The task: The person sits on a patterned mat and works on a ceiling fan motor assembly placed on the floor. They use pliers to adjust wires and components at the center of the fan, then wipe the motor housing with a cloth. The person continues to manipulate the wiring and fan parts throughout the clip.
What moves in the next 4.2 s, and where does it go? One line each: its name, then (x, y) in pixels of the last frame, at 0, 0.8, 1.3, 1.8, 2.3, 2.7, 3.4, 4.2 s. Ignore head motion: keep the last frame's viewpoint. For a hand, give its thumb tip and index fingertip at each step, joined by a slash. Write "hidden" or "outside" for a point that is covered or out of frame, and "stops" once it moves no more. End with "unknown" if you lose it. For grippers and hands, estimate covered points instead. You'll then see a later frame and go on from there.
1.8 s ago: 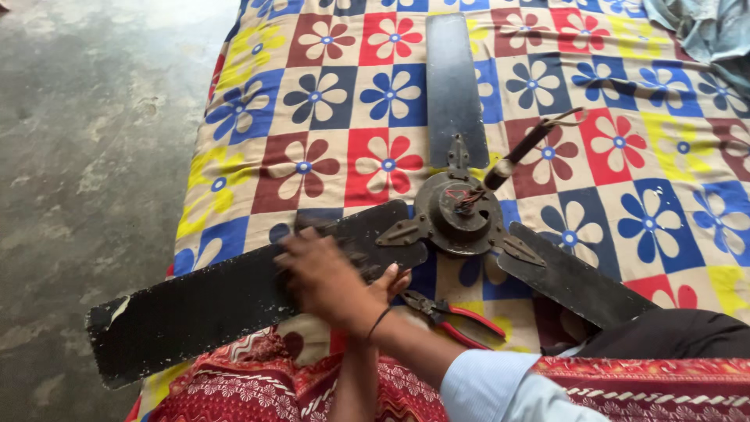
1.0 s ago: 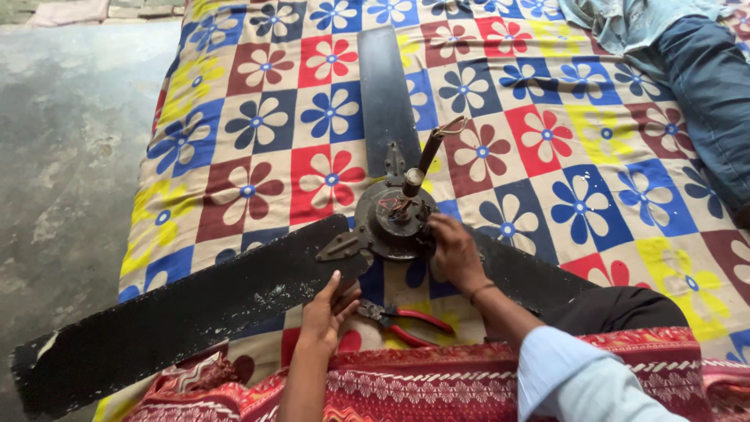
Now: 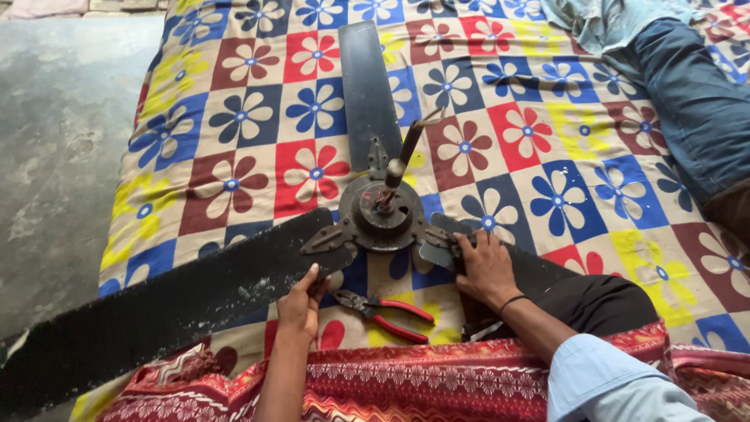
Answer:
black three-blade ceiling fan: (382, 212) (346, 200) (342, 200) stops
dark wiping cloth: (459, 251) (415, 225) (435, 227) (555, 231) (417, 227) (433, 217) (403, 196) (322, 280)
left hand: (315, 270)/(310, 265) (287, 271)/(280, 267) (288, 271)/(287, 268) (307, 276)/(315, 279) (317, 282)/(322, 284) (338, 281)/(336, 281) (304, 266)/(306, 266) (301, 271)/(317, 268)
right hand: (460, 279)/(458, 235) (415, 241)/(411, 211) (447, 222)/(443, 213) (543, 229)/(556, 221) (434, 241)/(432, 211) (448, 227)/(450, 209) (419, 191)/(408, 180) (339, 281)/(324, 271)

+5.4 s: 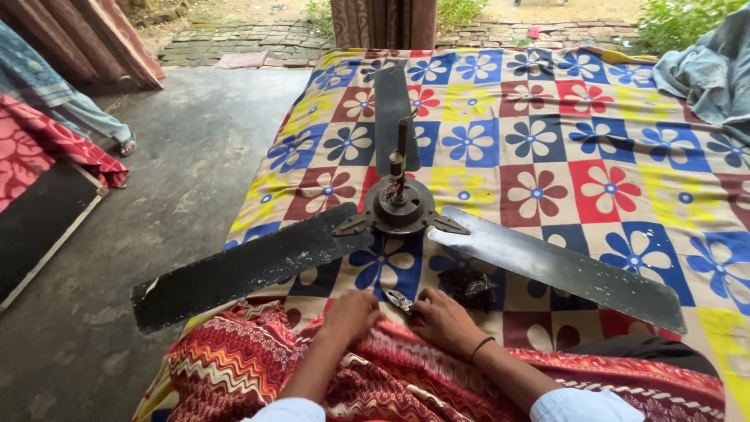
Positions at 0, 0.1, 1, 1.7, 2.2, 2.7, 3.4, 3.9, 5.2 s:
left hand: (382, 321)/(371, 317) (379, 309)/(371, 297) (362, 305)/(361, 300) (388, 269)/(383, 266) (379, 274)/(376, 271) (365, 200)/(365, 192) (388, 187)/(390, 178) stops
right hand: (409, 326)/(411, 311) (407, 320)/(409, 309) (382, 419)/(376, 415) (408, 238)/(411, 238) (403, 184)/(401, 186) stops

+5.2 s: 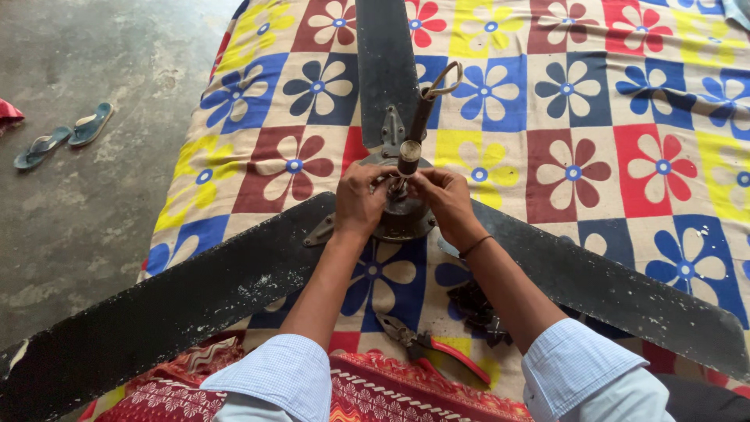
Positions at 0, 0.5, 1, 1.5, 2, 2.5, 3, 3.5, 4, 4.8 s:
dark wiping cloth: (476, 309) (476, 309) (476, 309) (476, 309) (476, 309) (476, 309) (476, 309) (476, 309) (489, 303) (418, 352)
left hand: (392, 179)/(397, 167) (391, 178)/(395, 167) (392, 178)/(395, 169) (390, 176)/(394, 169) (393, 176)/(397, 171) (389, 179)/(392, 177) (381, 176)/(388, 177) (322, 191)/(332, 198) (379, 287)/(385, 289) (395, 327)/(399, 323)
right hand: (415, 174)/(408, 176) (416, 168)/(409, 169) (417, 170)/(411, 164) (419, 176)/(411, 170) (418, 175)/(412, 171) (417, 180)/(411, 174) (410, 188)/(405, 176) (420, 255)/(416, 242) (463, 327)/(465, 302) (434, 365)/(424, 341)

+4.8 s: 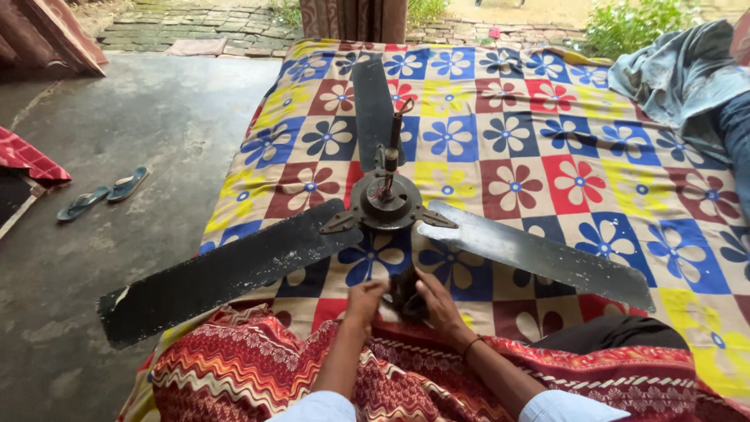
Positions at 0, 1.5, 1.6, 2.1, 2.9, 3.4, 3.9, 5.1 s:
dark wiping cloth: (405, 293) (400, 174) (389, 177) (391, 189) (407, 197) (516, 242) (510, 251) (396, 182)
left hand: (389, 284)/(391, 284) (372, 263)/(368, 268) (369, 261)/(364, 268) (365, 269)/(360, 273) (364, 262)/(360, 267) (365, 265)/(360, 270) (365, 269)/(359, 272) (374, 274)/(373, 278)
right hand: (416, 289)/(409, 276) (398, 167)/(391, 167) (395, 182)/(390, 177) (396, 196)/(388, 175) (414, 197)/(411, 181) (515, 246)/(518, 243) (508, 268)/(523, 249) (394, 184)/(390, 178)

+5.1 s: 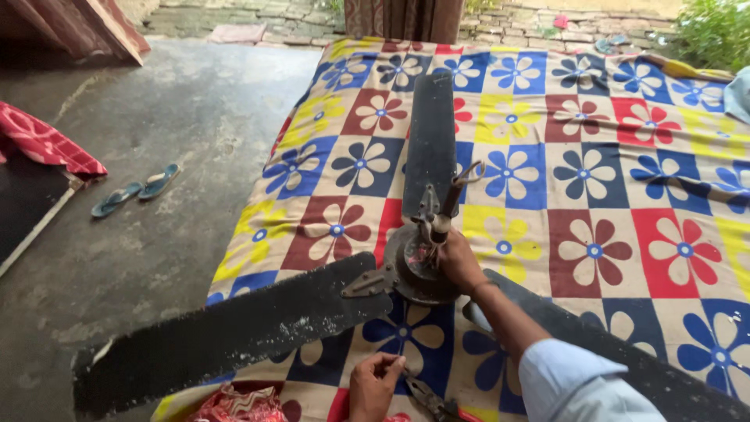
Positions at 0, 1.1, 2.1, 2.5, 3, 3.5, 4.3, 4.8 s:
dark wiping cloth: (437, 246) (438, 393) (424, 420) outside (439, 408) (467, 412) (451, 408) (431, 394)
left hand: (402, 362)/(401, 364) (421, 381)/(422, 379) (403, 385)/(429, 385) (400, 374)/(412, 380) (434, 391)/(440, 382) (451, 407)/(454, 395) (438, 392)/(439, 385) (430, 387)/(433, 383)
right hand: (433, 243)/(429, 234) (453, 409)/(448, 394) outside outside (455, 417)/(448, 389) (467, 391)/(457, 388) (451, 409)/(450, 394) (453, 409)/(444, 371)

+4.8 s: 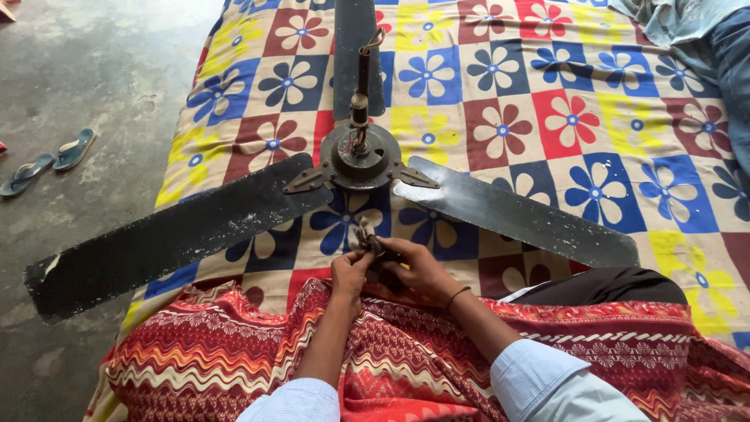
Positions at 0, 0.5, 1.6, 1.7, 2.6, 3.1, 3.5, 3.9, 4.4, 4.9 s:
dark wiping cloth: (375, 254) (395, 261) (387, 259) (394, 257) (417, 230) (374, 241) (371, 238) stops
left hand: (374, 250)/(377, 250) (380, 251)/(382, 248) (382, 255)/(388, 254) (385, 256)/(389, 253) (360, 244)/(362, 241) (333, 148)/(333, 145) (342, 130)/(343, 127) (343, 134)/(344, 133) (352, 134)/(350, 127) (354, 142)/(362, 132)
right hand: (393, 259)/(382, 233) (395, 244)/(390, 248) (393, 255)/(385, 240) (395, 252)/(388, 242) (416, 229)/(411, 220) (367, 232)/(368, 209) (361, 238)/(368, 213) stops

